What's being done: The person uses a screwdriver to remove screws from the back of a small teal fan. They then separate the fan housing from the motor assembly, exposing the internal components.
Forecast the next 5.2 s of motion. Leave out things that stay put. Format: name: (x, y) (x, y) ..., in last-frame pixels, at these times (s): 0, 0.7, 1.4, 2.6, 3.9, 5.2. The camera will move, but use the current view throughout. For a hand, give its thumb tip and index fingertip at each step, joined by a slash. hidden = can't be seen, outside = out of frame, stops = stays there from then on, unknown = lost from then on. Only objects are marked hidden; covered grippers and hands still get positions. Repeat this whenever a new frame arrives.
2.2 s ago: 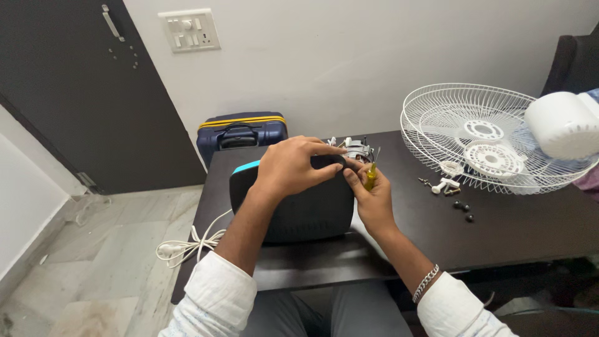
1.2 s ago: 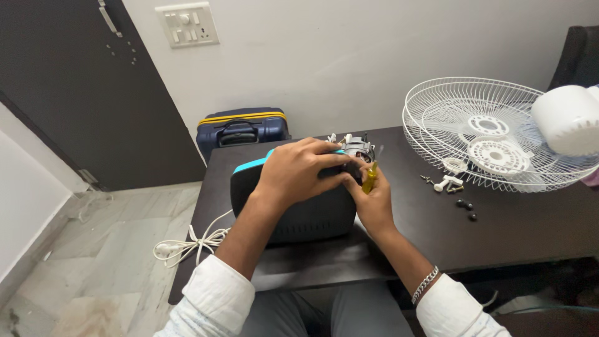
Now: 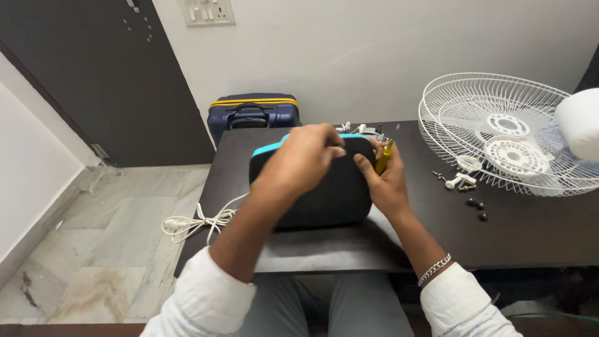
yellow-handled screwdriver: (385, 156) (322, 142) (296, 145) (300, 148) (308, 145) (292, 178)
teal and black fan base with motor: (314, 185) (317, 188) (317, 184) (318, 185) (323, 184) (325, 179)
small black rubber foot with screw: (341, 144) (261, 175) (260, 162) (266, 160) (273, 157) (274, 158)
left hand: (339, 150)/(336, 141) (260, 181)/(260, 169) (259, 167)/(256, 162) (263, 162)/(260, 154) (280, 168)/(275, 140) (278, 164)/(274, 147)
right hand: (357, 156)/(366, 145) (314, 153)/(321, 130) (286, 156)/(297, 146) (287, 156)/(298, 147) (295, 152)/(304, 135) (292, 183)/(294, 171)

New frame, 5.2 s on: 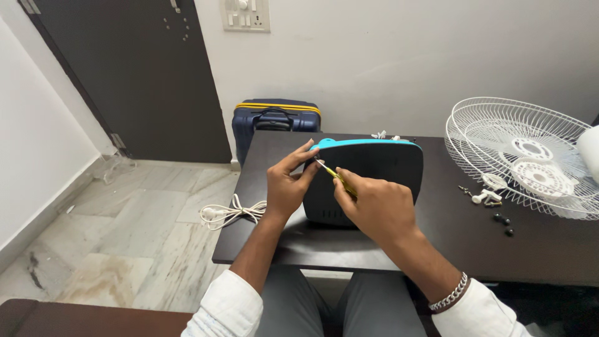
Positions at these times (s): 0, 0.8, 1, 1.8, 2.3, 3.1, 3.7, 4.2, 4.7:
yellow-handled screwdriver: (337, 176) (331, 174) (324, 177) (320, 178) (317, 178) (319, 175) (316, 175) (318, 183) (315, 182)
right hand: (337, 180)/(338, 170) (330, 176)/(341, 179) (308, 182)/(323, 166) (316, 199)/(304, 192) (316, 205)/(307, 192) (316, 193)/(303, 185) (317, 199)/(306, 190) (316, 199)/(301, 195) (312, 202)/(297, 198)

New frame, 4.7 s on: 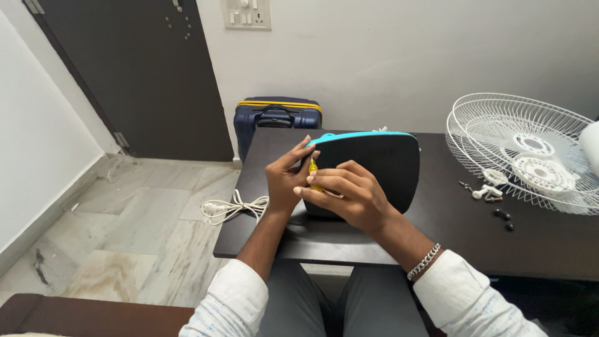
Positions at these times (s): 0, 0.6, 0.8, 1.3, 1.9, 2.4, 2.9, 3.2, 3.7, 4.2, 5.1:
yellow-handled screwdriver: (314, 174) (319, 174) (328, 175) (316, 171) (313, 168) (313, 167) (313, 164) (314, 165) (314, 164) (326, 174) (309, 161)
left hand: (316, 155)/(314, 143) (313, 154)/(310, 143) (312, 154)/(311, 144) (315, 156)/(313, 144) (318, 154)/(314, 142) (317, 154)/(313, 142) (314, 156)/(312, 145) (311, 156)/(312, 143) (313, 157)/(313, 143) (313, 155)/(313, 143) (307, 163)/(308, 152)
right hand: (311, 194)/(296, 189) (314, 189)/(303, 184) (315, 187)/(313, 172) (305, 183)/(294, 180) (307, 198)/(299, 188) (309, 195)/(303, 183) (310, 190)/(300, 176) (315, 182)/(299, 172) (314, 185)/(303, 181) (321, 185)/(309, 184) (308, 186)/(293, 178)

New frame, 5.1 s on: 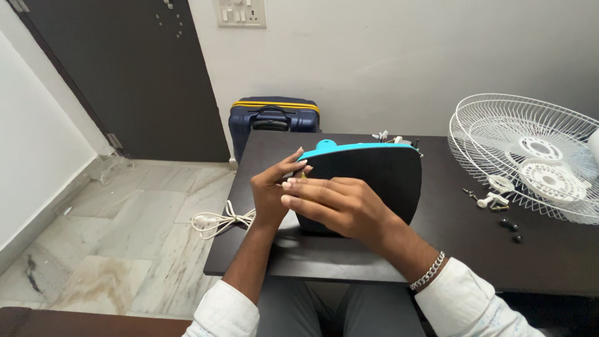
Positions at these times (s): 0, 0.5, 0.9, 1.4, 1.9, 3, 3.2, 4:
yellow-handled screwdriver: (303, 178) (304, 189) (300, 193) (300, 190) (299, 190) (306, 196) (309, 200) (449, 171)
right hand: (303, 205)/(285, 197) (307, 204)/(295, 199) (298, 215)/(281, 212) (299, 213)/(279, 211) (301, 207)/(281, 204) (303, 212)/(299, 204) (303, 214)/(305, 202) (428, 160)/(441, 167)

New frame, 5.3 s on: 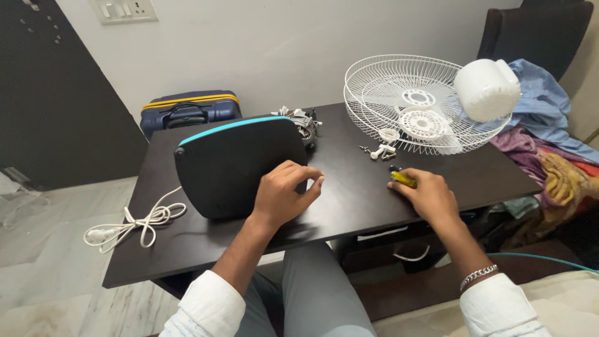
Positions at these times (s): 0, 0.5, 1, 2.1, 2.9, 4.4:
yellow-handled screwdriver: (402, 178) (350, 181) (339, 167) (291, 147) (296, 145) (297, 146)
teal and black fan base with motor: (241, 168) (241, 173) (240, 175) (225, 182) (225, 181) (220, 182)
small black rubber foot with screw: (392, 186) (339, 185) (324, 169) (261, 145) stops
left hand: (321, 179)/(319, 176) (257, 135)/(253, 129) (276, 142)/(274, 120) (258, 148)/(258, 127) (259, 149)/(258, 127) (267, 152)/(265, 143)
right hand: (389, 185)/(402, 174) (342, 192)/(347, 184) (325, 175)/(327, 167) (275, 148)/(276, 142) (278, 149)/(281, 145) (278, 148)/(273, 140)

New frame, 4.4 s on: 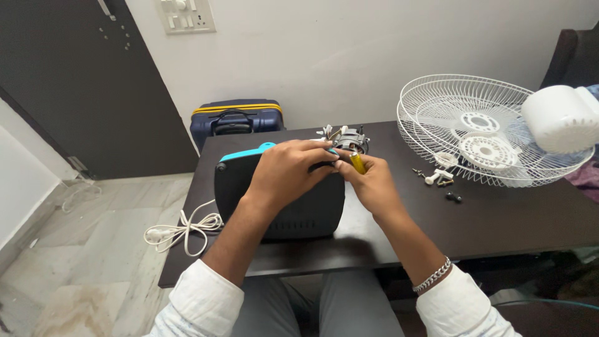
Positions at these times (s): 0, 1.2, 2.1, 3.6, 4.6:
yellow-handled screwdriver: (358, 162) (344, 162) (379, 187) (350, 187) (339, 174)
right hand: (339, 163)/(333, 153) (333, 171)/(338, 149) (369, 178)/(369, 180) (339, 181)/(340, 171) (340, 197)/(330, 187)

